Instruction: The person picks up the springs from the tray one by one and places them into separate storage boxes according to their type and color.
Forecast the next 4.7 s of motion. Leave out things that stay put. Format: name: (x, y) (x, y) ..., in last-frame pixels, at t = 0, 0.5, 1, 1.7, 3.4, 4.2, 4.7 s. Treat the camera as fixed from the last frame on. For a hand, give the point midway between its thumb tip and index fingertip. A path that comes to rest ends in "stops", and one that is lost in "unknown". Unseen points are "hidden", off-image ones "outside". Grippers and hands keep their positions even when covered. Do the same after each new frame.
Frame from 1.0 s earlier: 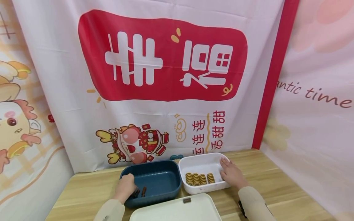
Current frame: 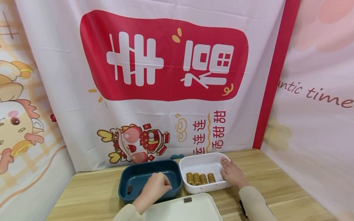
small brown spring: (188, 200) hidden hidden hidden hidden (188, 194) (173, 179)
left hand: (169, 188) (186, 199) (187, 195) (187, 195) unknown

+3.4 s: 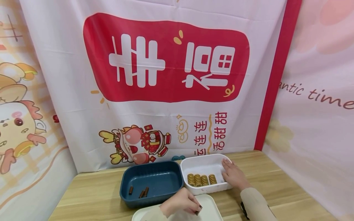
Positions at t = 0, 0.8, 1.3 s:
small brown spring: hidden (189, 195) (175, 180)

